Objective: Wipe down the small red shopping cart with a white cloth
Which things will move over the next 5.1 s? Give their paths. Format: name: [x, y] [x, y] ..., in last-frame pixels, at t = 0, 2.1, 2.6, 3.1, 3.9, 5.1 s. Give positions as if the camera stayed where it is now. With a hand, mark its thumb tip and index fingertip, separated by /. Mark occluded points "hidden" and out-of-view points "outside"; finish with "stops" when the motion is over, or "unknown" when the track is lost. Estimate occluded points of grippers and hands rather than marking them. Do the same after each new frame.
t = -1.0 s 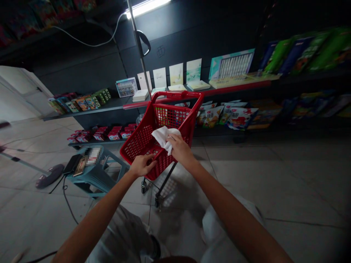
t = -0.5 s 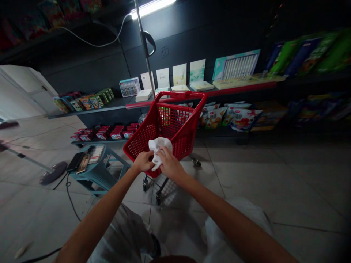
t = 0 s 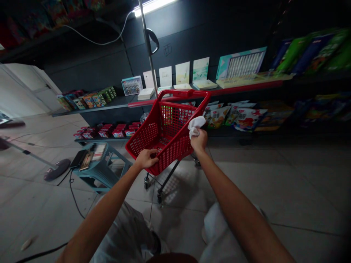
small red shopping cart: [166, 137] [166, 136] [166, 136] [165, 137] [164, 139] [160, 147]
white cloth: [196, 126] [174, 155] [158, 165] [173, 130] [172, 139] [192, 118]
left hand: [156, 159]/[158, 158] [155, 158]/[156, 158] [156, 156]/[157, 157] [160, 159]/[157, 161] [154, 167]/[156, 166] [142, 178]/[150, 174]
right hand: [191, 135]/[191, 129] [168, 155]/[169, 156] [156, 161]/[158, 159] [173, 142]/[170, 135] [171, 146]/[168, 143] [192, 129]/[187, 122]

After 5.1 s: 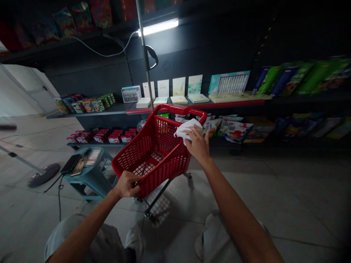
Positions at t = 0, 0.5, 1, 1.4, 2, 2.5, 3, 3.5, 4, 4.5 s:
small red shopping cart: [156, 154] [156, 154] [160, 150] [162, 149] [161, 150] [159, 149] [155, 146] [153, 144] stops
white cloth: [187, 129] [189, 128] [187, 135] [176, 148] [170, 143] [175, 129] [188, 118] [187, 117] [186, 120] [186, 121]
left hand: [138, 185]/[146, 181] [132, 184]/[140, 181] [123, 170]/[125, 167] [151, 151]/[153, 147] [157, 147]/[157, 153] [152, 147]/[152, 156] [142, 146]/[143, 152] [179, 148]/[180, 136] [183, 149]/[178, 132] [173, 138]/[175, 129]
right hand: [187, 139]/[182, 132] [187, 136]/[185, 132] [182, 143]/[181, 139] [178, 153]/[173, 145] [177, 144]/[173, 143] [178, 123]/[177, 123] [194, 115]/[192, 113] [187, 117]/[195, 111] [189, 118]/[191, 115] [188, 124]/[188, 117]

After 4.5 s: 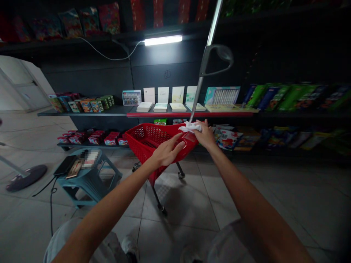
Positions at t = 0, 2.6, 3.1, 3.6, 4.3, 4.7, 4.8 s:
small red shopping cart: [160, 146] [168, 143] [166, 146] [169, 146] [167, 150] [159, 150] [157, 150]
white cloth: [190, 127] [176, 156] [215, 127] [186, 129] [191, 129] [179, 137] [178, 138]
left hand: [183, 142]/[183, 134] [170, 147]/[169, 144] [172, 147]/[170, 144] [171, 146]/[169, 144] [181, 135]/[176, 134] [178, 148]/[168, 140] [173, 148]/[165, 139]
right hand: [193, 130]/[192, 123] [175, 146]/[177, 147] [208, 136]/[209, 130] [191, 137]/[186, 134] [189, 136]/[188, 130] [179, 142]/[177, 137] [181, 143]/[177, 139]

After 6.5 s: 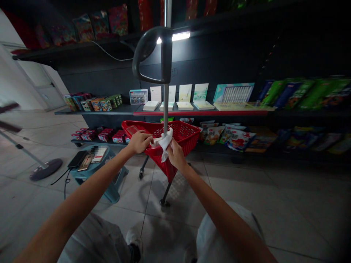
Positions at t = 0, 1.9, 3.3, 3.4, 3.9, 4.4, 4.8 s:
small red shopping cart: [167, 146] [168, 145] [161, 147] stops
white cloth: [165, 142] [143, 136] [177, 150] [177, 152] [167, 142] [164, 150] [179, 132]
left hand: [153, 138]/[152, 145] [143, 141]/[142, 139] [138, 153]/[129, 143] [141, 154]/[136, 146] [143, 153]/[137, 145] [145, 152]/[142, 148] [146, 152]/[137, 143]
right hand: [167, 145]/[164, 138] [149, 139]/[144, 132] [179, 154]/[175, 141] [182, 152]/[174, 143] [173, 141]/[173, 134] [169, 150]/[162, 144] [185, 137]/[187, 128]

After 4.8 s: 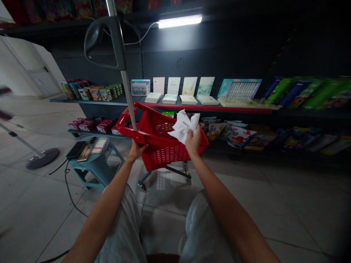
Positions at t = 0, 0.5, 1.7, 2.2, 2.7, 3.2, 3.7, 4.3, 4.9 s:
white cloth: [184, 126] [164, 137] [177, 141] [184, 141] [195, 143] [178, 140] [152, 135] [153, 138] [154, 139]
left hand: [149, 145]/[140, 135] [154, 146]/[154, 133] [148, 150]/[152, 135] [147, 149]/[151, 135] [145, 150]/[150, 136] [140, 148]/[135, 133] [136, 142]/[133, 140] [93, 154]/[87, 150] [90, 162]/[83, 158]
right hand: [191, 131]/[193, 122] [166, 146]/[165, 135] [182, 146]/[177, 139] [189, 146]/[185, 140] [198, 148]/[193, 143] [183, 143]/[178, 137] [161, 144]/[153, 137] stops

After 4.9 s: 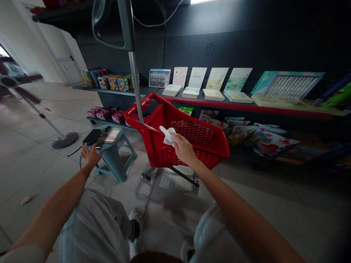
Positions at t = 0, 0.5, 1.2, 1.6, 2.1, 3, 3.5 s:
white cloth: [168, 135] [167, 136] [168, 137] [167, 137] [167, 136] [196, 145] [220, 150]
left hand: [102, 151]/[96, 145] [104, 152]/[98, 146] [104, 152]/[97, 146] [104, 152]/[96, 146] [104, 138]/[100, 132] [167, 140]/[168, 133] [165, 139]/[166, 132]
right hand: [175, 143]/[169, 133] [175, 144]/[168, 134] [174, 144]/[168, 135] [175, 144]/[169, 135] [175, 145]/[169, 134] [205, 153]/[198, 144] [225, 156]/[221, 147]

